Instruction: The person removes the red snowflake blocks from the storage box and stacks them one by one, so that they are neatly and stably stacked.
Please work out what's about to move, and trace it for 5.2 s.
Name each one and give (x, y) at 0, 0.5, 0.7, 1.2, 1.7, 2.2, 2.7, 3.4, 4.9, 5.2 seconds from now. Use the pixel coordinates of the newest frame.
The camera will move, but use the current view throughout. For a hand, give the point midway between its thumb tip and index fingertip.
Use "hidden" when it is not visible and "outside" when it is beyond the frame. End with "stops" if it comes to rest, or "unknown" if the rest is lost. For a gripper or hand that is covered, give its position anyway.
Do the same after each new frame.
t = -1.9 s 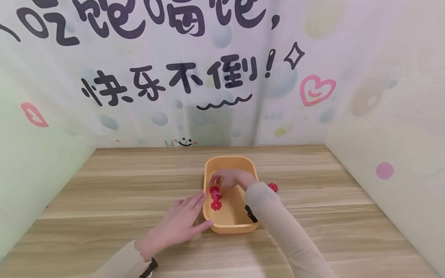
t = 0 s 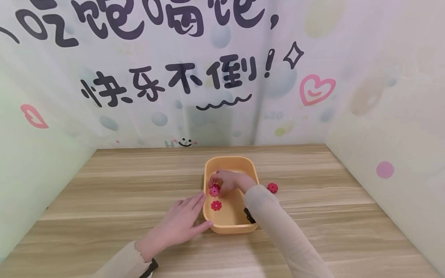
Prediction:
red snowflake block: (214, 192) (214, 188) (214, 189) (213, 190) (214, 189) (215, 185) (220, 172) (240, 168) (274, 185) (274, 186)
right hand: (214, 192) (215, 190) (215, 190) (213, 191) (213, 192) (214, 188) (220, 174) (239, 171) (273, 186) (273, 187)

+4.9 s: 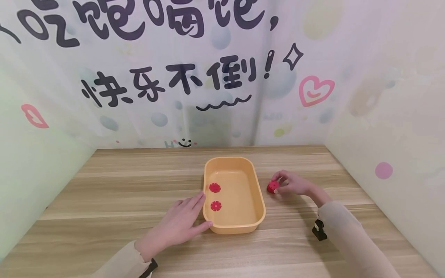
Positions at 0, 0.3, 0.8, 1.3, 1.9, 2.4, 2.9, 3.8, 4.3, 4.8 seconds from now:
right hand: (273, 187) (272, 187) (272, 187) (272, 188) (271, 188) (271, 188) (266, 165) (219, 168) (217, 182) (213, 188)

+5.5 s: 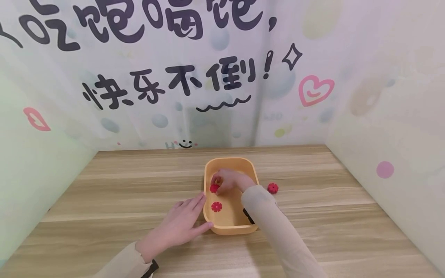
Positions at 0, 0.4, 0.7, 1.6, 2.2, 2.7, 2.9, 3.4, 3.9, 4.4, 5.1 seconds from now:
red snowflake block: (215, 188) (216, 179) (219, 169) (244, 162) (265, 169) (271, 177) (273, 180) (274, 185) stops
right hand: (214, 189) (216, 181) (218, 171) (244, 165) (264, 171) (270, 178) (272, 182) stops

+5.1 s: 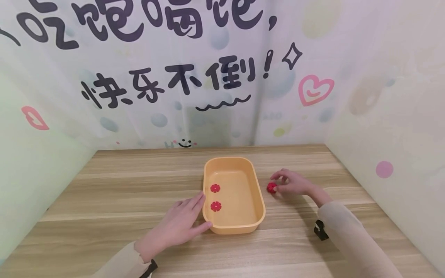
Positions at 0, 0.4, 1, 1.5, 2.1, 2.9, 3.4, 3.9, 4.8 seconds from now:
right hand: (272, 184) (264, 167) (230, 161) (216, 172) (214, 185) (214, 189) stops

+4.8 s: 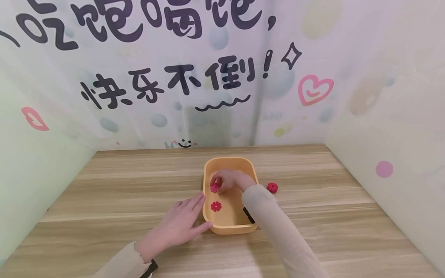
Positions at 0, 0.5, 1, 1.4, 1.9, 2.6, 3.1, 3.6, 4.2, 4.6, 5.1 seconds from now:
red snowflake block: (215, 188) (215, 188) (215, 187) (216, 185) (216, 169) (237, 162) (255, 167) (268, 174) (273, 183) stops
right hand: (214, 189) (213, 189) (213, 190) (214, 188) (214, 172) (234, 165) (252, 169) (264, 175) (270, 185) stops

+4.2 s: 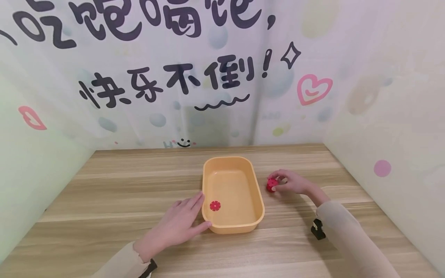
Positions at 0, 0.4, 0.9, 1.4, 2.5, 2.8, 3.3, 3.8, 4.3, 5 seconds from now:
right hand: (270, 184) (269, 186) (268, 186) (269, 186) (260, 164) (242, 159) (218, 170) (213, 189) (215, 201) (215, 205)

